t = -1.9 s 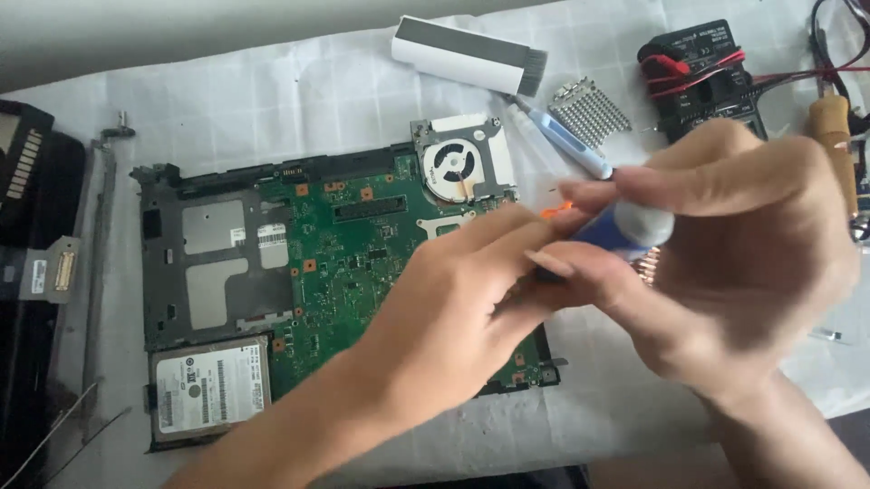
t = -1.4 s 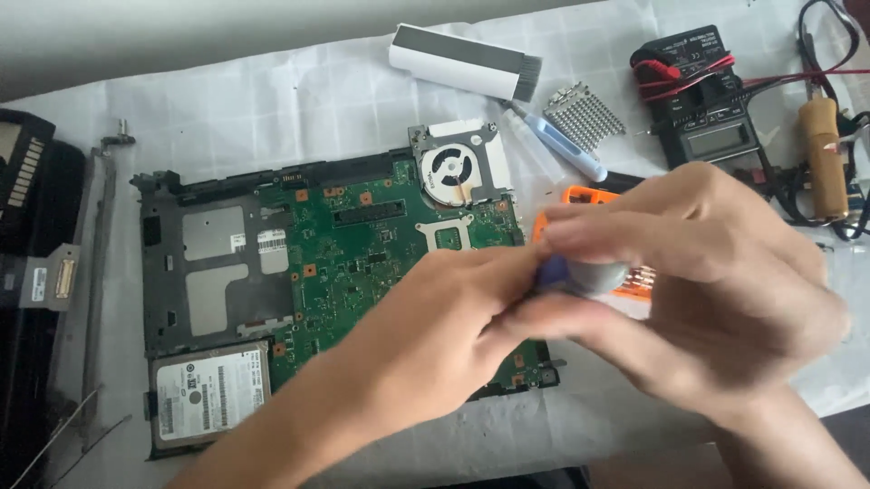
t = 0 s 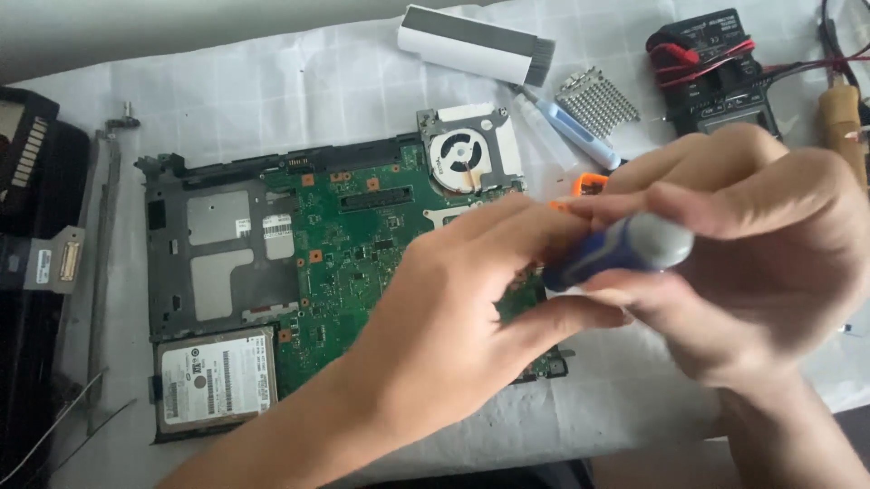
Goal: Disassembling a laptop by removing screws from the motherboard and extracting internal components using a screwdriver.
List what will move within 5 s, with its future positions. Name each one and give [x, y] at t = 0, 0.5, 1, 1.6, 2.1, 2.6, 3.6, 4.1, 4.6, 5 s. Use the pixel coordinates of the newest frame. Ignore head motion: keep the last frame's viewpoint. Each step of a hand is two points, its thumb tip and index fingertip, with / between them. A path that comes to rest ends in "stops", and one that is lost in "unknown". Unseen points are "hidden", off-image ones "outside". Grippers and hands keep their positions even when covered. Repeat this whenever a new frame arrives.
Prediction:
blue-handled screwdriver: [612, 251] [625, 245] [592, 263] [565, 264] [606, 250] [605, 280] [582, 267] [598, 290] [608, 273] [635, 269]
left hand: [608, 309]/[601, 250] [601, 290]/[615, 259] [573, 298]/[543, 315] [586, 289]/[563, 271] [586, 299]/[572, 294] [568, 300]/[586, 290] [550, 293]/[551, 295] [592, 298]/[615, 229] [621, 303]/[613, 230] [593, 298]/[618, 266]
right hand: [597, 290]/[662, 210] [620, 250]/[627, 225] [555, 284]/[576, 243] [551, 291]/[586, 248] [627, 270]/[609, 220] [667, 311]/[599, 239] [594, 295]/[610, 197] [621, 317]/[592, 264] [612, 316]/[600, 211] [596, 332]/[608, 216]

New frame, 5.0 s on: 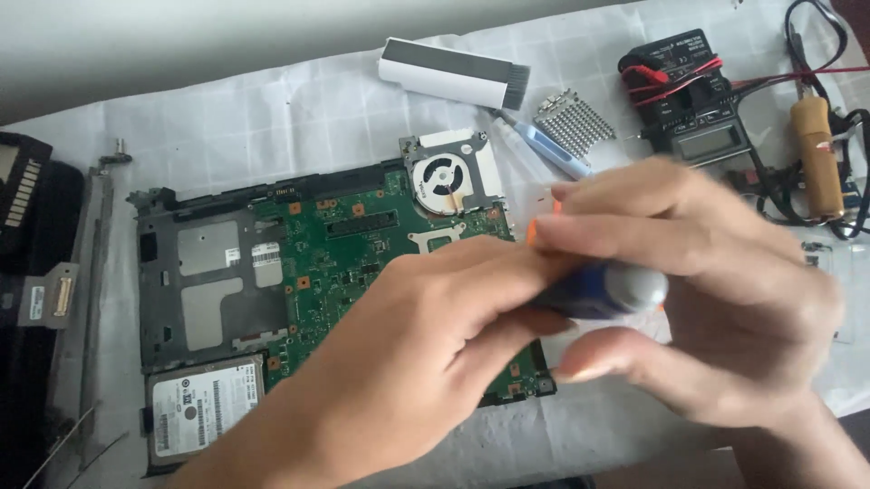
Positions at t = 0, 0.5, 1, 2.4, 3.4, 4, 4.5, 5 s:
blue-handled screwdriver: [595, 291] [634, 272] [634, 265] [601, 246] [583, 209] [594, 219] [588, 245] [547, 234]
left hand: [557, 319]/[581, 288] [497, 310]/[490, 310] [482, 294]/[479, 301] [251, 267]/[245, 269] [252, 351]/[263, 359] [313, 325]/[320, 340] [346, 314]/[360, 332] [358, 314]/[360, 330]
right hand: [562, 353]/[568, 240] [551, 309]/[643, 249] [591, 267]/[683, 221] [618, 208]/[599, 198] [595, 200]/[586, 182] [634, 166]/[625, 149] [616, 160]/[612, 141] [564, 178]/[568, 156]

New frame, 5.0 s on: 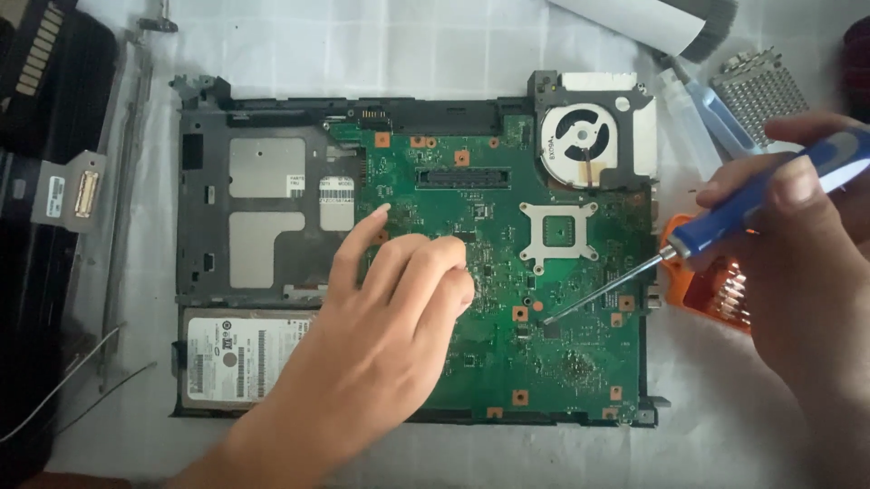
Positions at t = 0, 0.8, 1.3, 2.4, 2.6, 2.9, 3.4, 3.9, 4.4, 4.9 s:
blue-handled screwdriver: [707, 234] [712, 224] [686, 271] [625, 231] [634, 231] [685, 210] [829, 209] [793, 181] [789, 190] [785, 193]
left hand: [449, 285]/[448, 305] [414, 336]/[416, 352] [448, 366]/[460, 395] [233, 175]/[260, 173] [225, 172]/[245, 171] [328, 116]/[332, 129] [426, 146]/[432, 143] [407, 153]/[415, 156] [485, 231]/[484, 239] [504, 260]/[491, 272]
right hand: [786, 169]/[768, 135] [805, 148]/[781, 124] [738, 204]/[704, 156] [671, 188]/[661, 157] [682, 195]/[668, 169] [760, 177]/[715, 154] outside/[800, 121] outside/[814, 103] outside/[798, 107] outside/[796, 108]

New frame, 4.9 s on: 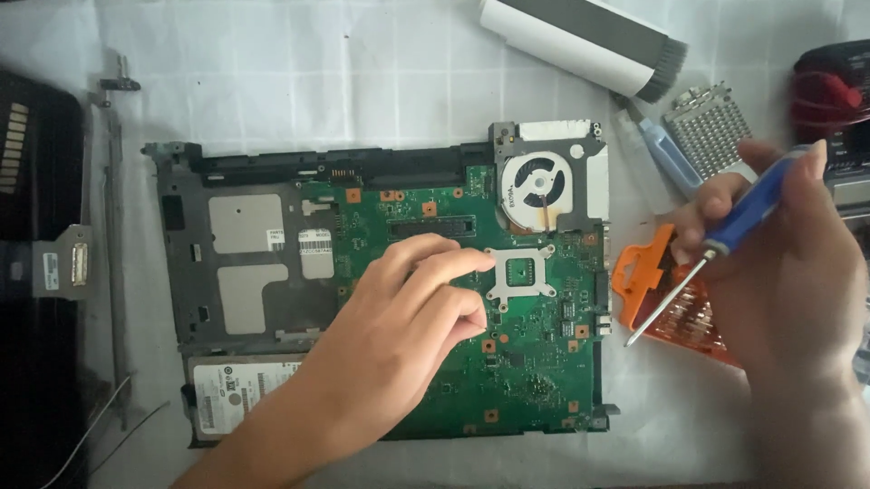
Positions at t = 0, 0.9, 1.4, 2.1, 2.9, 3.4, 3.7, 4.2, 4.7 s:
blue-handled screwdriver: [727, 235] [732, 234] [731, 234] [680, 283] [678, 311] [678, 332] [672, 377] [607, 424] [576, 462]
left hand: [474, 314]/[462, 329] [497, 348]/[485, 331] [487, 365]/[500, 354] [489, 382]/[498, 361] [488, 378]/[498, 358] [485, 381]/[493, 360] [481, 388]/[491, 364] [537, 391]/[562, 356] [566, 472]/[547, 420]
right hand: [809, 158]/[741, 155] [818, 155]/[749, 159] [827, 155]/[752, 159] [757, 262]/[729, 201] [725, 314]/[730, 246] [709, 354]/[731, 278] [618, 416]/[660, 348] outside/[574, 375] outside/[519, 429]

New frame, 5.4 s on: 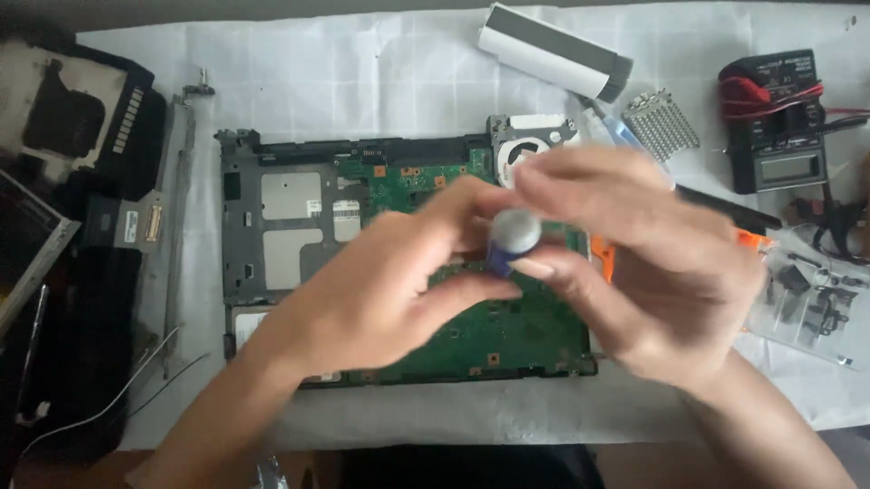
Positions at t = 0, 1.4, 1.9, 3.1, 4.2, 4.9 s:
blue-handled screwdriver: [508, 244] [542, 277] [533, 278] [546, 289] [497, 246] [537, 226]
slim metal optical drive: [26, 240] [26, 240] [26, 240] [26, 240] [243, 181] [399, 252]
left hand: [510, 293]/[528, 199] [543, 308]/[540, 266] [562, 340]/[571, 238] [433, 316]/[440, 252] [54, 237]/[32, 214] [305, 241]/[295, 202]
right hand: [534, 263]/[534, 187] [511, 313]/[547, 253] [528, 302]/[565, 261] [552, 320]/[572, 258] [509, 173]/[479, 183] [490, 209]/[520, 205]

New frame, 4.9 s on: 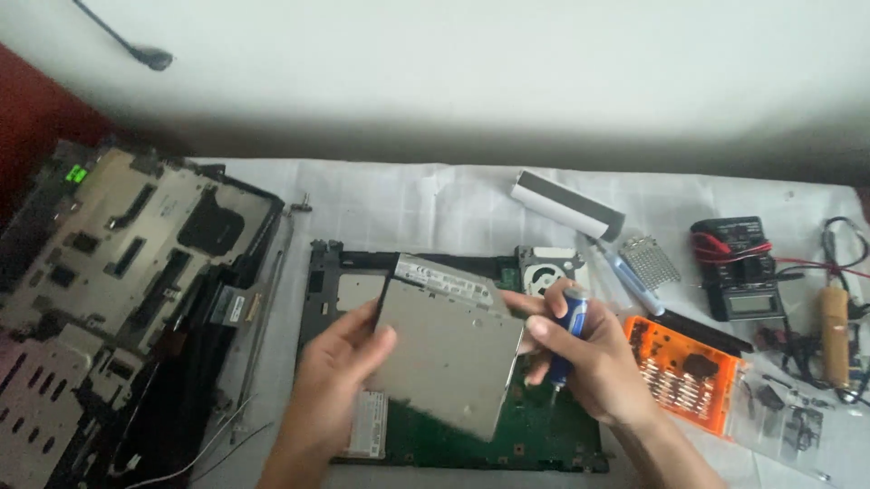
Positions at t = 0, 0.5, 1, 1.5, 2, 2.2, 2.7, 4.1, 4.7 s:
blue-handled screwdriver: [568, 340] [555, 339] [540, 321] [541, 316] [551, 325] [543, 323] [516, 296] [517, 295] [555, 293]
slim metal optical drive: [446, 346] [329, 329] [341, 327] [352, 320] [360, 319] [362, 320] [362, 322] [363, 321] [353, 318]
left hand: [386, 335]/[371, 300] [269, 340]/[262, 314] [294, 330]/[270, 300] [339, 332]/[278, 288] [354, 334]/[295, 294] [353, 333]/[294, 297] [358, 335]/[291, 294] [362, 337]/[307, 288] [284, 251]/[241, 212]
right hand: [532, 323]/[554, 322] [574, 279]/[526, 280] [587, 270]/[529, 295] [589, 267]/[531, 292] [613, 270]/[532, 298] [609, 302]/[546, 304] [561, 288]/[530, 289] [563, 286]/[533, 285] [575, 290]/[567, 293]

